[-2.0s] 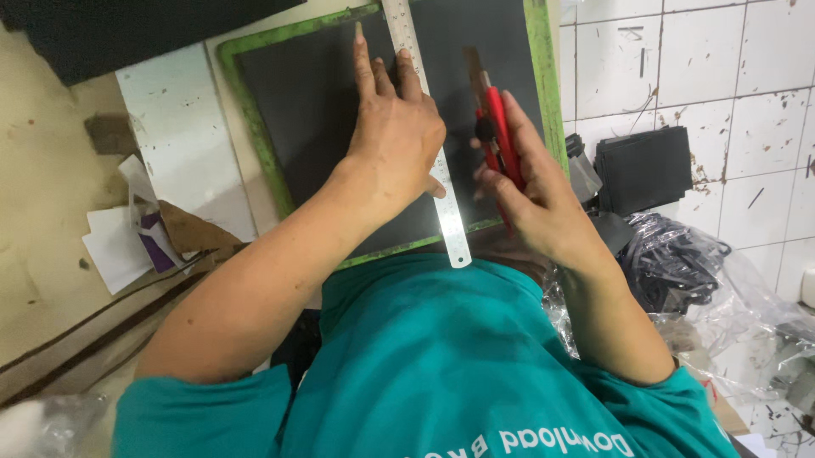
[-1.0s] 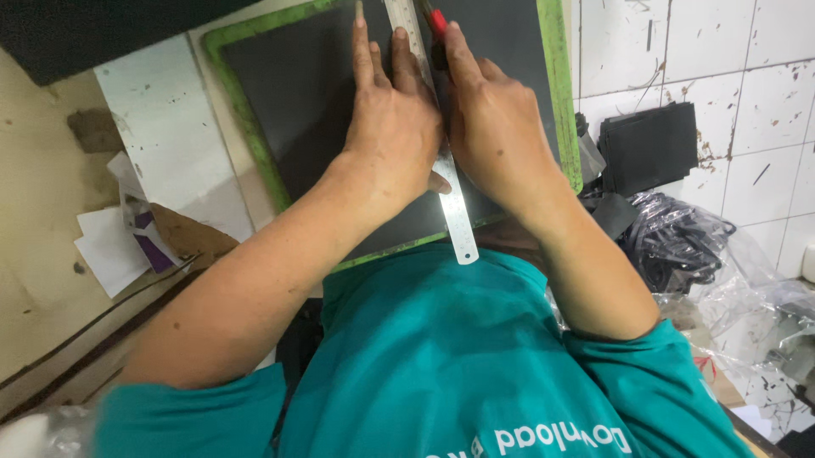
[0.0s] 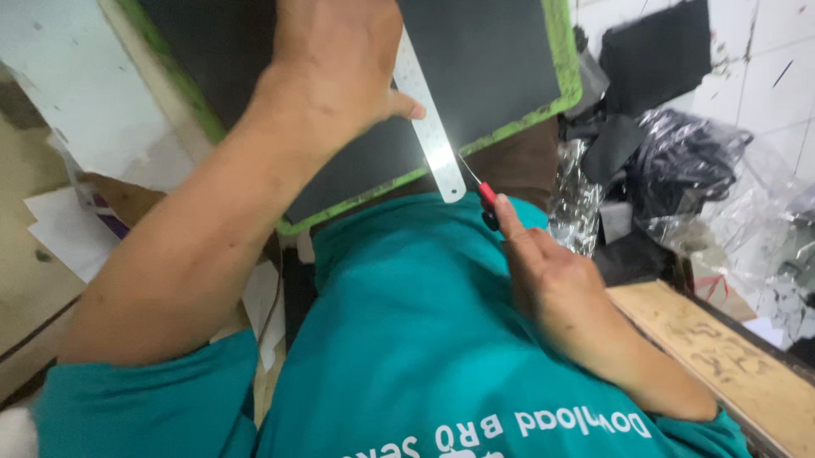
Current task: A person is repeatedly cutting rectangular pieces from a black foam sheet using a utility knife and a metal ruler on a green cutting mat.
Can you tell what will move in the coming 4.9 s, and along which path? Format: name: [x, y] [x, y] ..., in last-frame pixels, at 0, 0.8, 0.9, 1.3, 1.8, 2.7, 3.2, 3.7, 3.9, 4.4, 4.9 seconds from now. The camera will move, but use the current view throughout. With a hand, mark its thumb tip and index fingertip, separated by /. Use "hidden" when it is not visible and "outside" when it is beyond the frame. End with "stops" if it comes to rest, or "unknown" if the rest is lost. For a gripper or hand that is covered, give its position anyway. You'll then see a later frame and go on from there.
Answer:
red utility knife: [485, 193] outside outside [439, 81] [482, 196] outside [463, 152] [507, 121] outside outside outside
metal ruler: [407, 70] [387, 30] [387, 36] [406, 71] [409, 77] [386, 37] [409, 78] [397, 49] [385, 23] [377, 18] [380, 16]
left hand: [416, 108]/[360, 49] [417, 123]/outside [419, 127]/outside [420, 116]/[372, 44] [416, 103]/[364, 48] [418, 123]/outside [413, 116]/[374, 51] [421, 117]/outside [423, 124]/outside [420, 123]/outside [418, 123]/outside
right hand: [523, 261]/[504, 205] outside outside [472, 161]/[457, 81] [519, 259]/[495, 209] outside [492, 221]/[477, 160] [533, 199]/[538, 131] [436, 31]/outside outside outside

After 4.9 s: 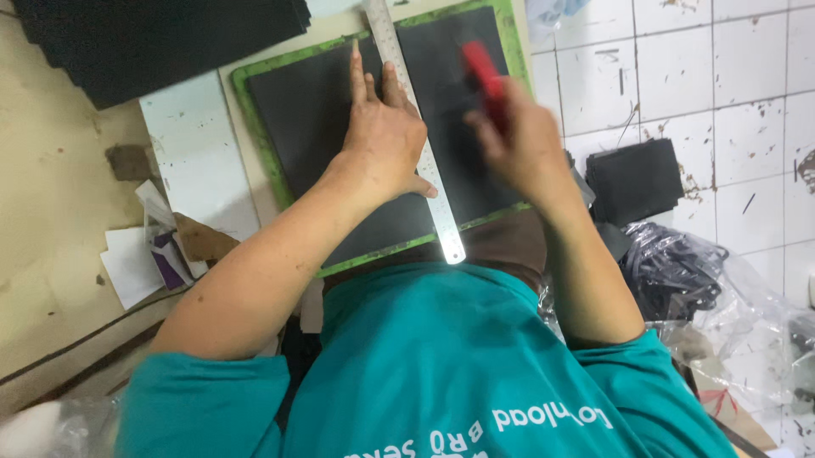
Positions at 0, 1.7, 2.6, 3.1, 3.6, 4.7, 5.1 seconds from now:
red utility knife: [484, 79] [587, 69] [541, 163] [545, 171] [545, 165] [580, 141] [628, 118]
metal ruler: [414, 125] [415, 135] [415, 135] [415, 135] [415, 135] [415, 135] [462, 116]
green cutting mat: [392, 130] [392, 130] [392, 130] [392, 130] [392, 130] [406, 133] [447, 118]
black foam sheet: [334, 146] [334, 146] [334, 146] [334, 146] [334, 146] [334, 146] [393, 135]
black foam rectangle: [461, 121] outside outside stops
left hand: [433, 200]/[403, 95] outside unknown
right hand: [472, 118]/[488, 94] [533, 124]/[547, 91] [521, 196]/[515, 185] [520, 200]/[519, 189] [519, 196]/[520, 185] [551, 164]/[554, 158] [595, 140]/[597, 135]

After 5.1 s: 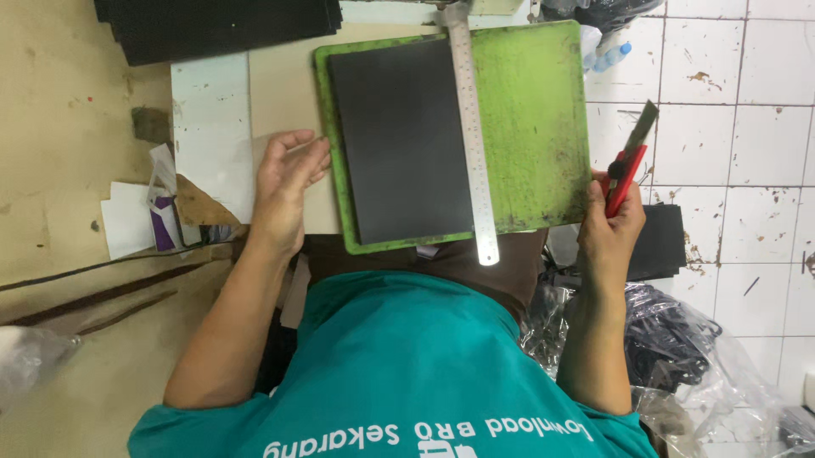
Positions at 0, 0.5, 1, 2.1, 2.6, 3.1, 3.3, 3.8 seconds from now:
red utility knife: [628, 165] [640, 168] [583, 233] [467, 247] outside [636, 153] [618, 249] [567, 304]
metal ruler: [472, 137] [487, 135] [488, 135] [398, 143] [399, 157] [406, 141] [409, 154] [410, 165]
green cutting mat: [456, 135] [467, 136] [475, 138] stops
black foam sheet: [402, 141] [416, 141] [431, 142] stops
white rectangular card: hidden hidden hidden hidden hidden hidden [507, 200] [476, 262]
left hand: [319, 144]/[309, 133] [358, 161]/[332, 133] [397, 191]/[388, 110] [392, 199]/[382, 109] [398, 187]/[386, 101] [411, 200]/[393, 104] [410, 194]/[393, 100] [403, 186]/[399, 92]
right hand: [594, 181]/[596, 177] [602, 182]/[605, 178] [554, 241]/[557, 246] [440, 253]/[448, 240] outside unknown

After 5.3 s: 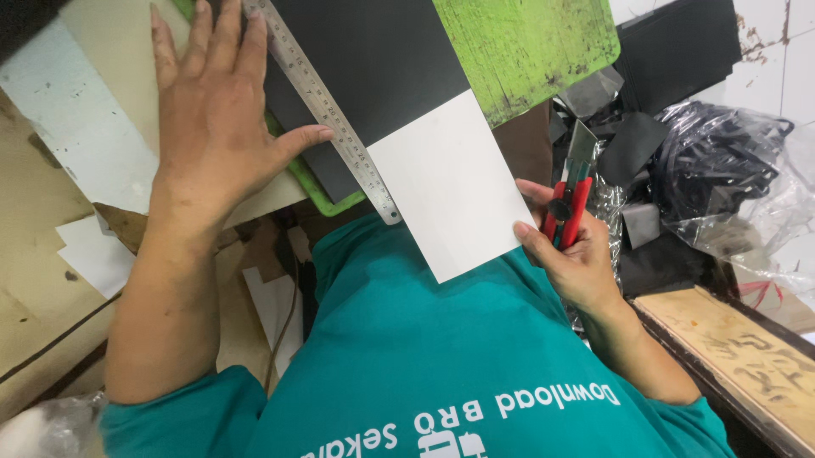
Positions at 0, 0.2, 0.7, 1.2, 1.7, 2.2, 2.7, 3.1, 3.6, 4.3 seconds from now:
red utility knife: [569, 201] [589, 153] outside outside stops
metal ruler: [318, 99] [306, 86] [296, 69] stops
white rectangular card: [450, 186] [451, 140] outside stops
right hand: [519, 227]/[519, 182] [519, 181]/[521, 138] [424, 35]/outside [424, 37]/outside stops

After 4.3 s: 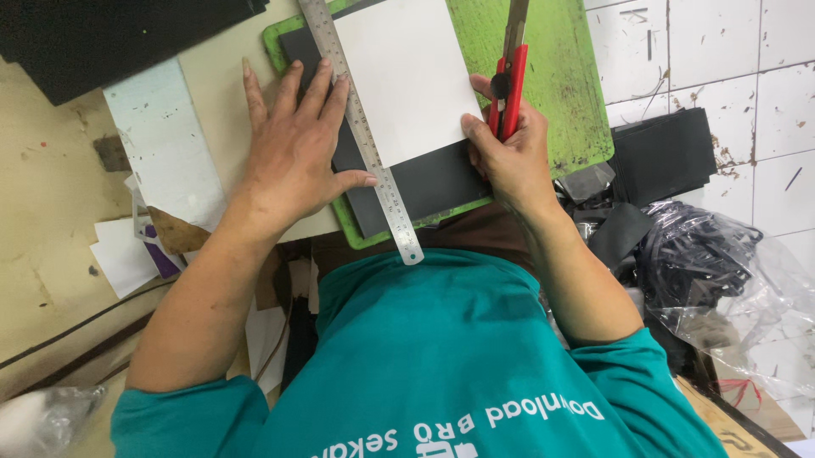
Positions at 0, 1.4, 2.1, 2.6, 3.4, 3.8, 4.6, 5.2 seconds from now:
red utility knife: [508, 80] [566, 268] [561, 265] stops
metal ruler: [359, 126] hidden [373, 151] stops
white rectangular card: [406, 76] [466, 240] stops
right hand: [467, 116]/[468, 83] [519, 283]/[525, 251] stops

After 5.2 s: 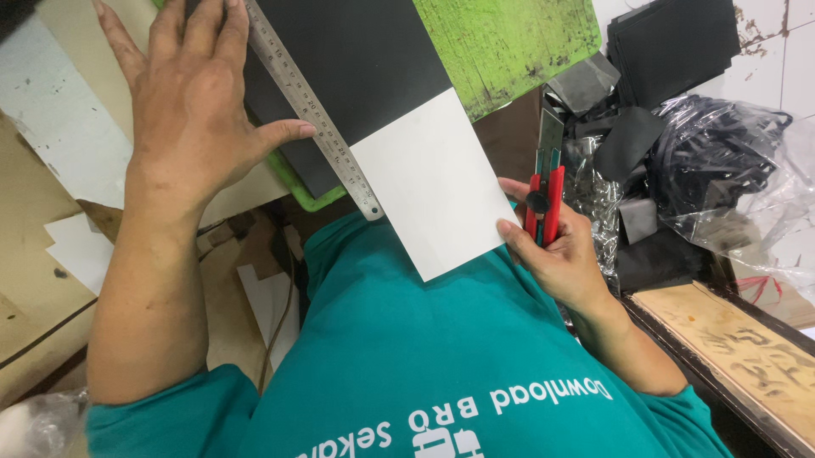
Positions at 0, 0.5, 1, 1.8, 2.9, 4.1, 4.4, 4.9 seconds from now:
red utility knife: [545, 196] [544, 196] [542, 195] [604, 27] outside outside outside outside
metal ruler: [299, 94] [300, 94] [299, 95] [304, 90] [284, 63] [284, 62] [293, 65] [297, 62]
white rectangular card: [434, 184] [435, 184] [434, 185] [445, 40] outside outside outside outside
left hand: [314, 132]/outside [316, 132]/outside [316, 133]/outside [317, 130]/[246, 14] [325, 134]/outside [325, 134]/[247, 3] [335, 133]/[257, 9] [341, 147]/[272, 24]
right hand: [501, 225]/[501, 183] [500, 225]/[500, 184] [501, 225]/[500, 184] [513, 83]/[527, 28] [408, 24]/outside [444, 3]/outside outside [480, 28]/outside

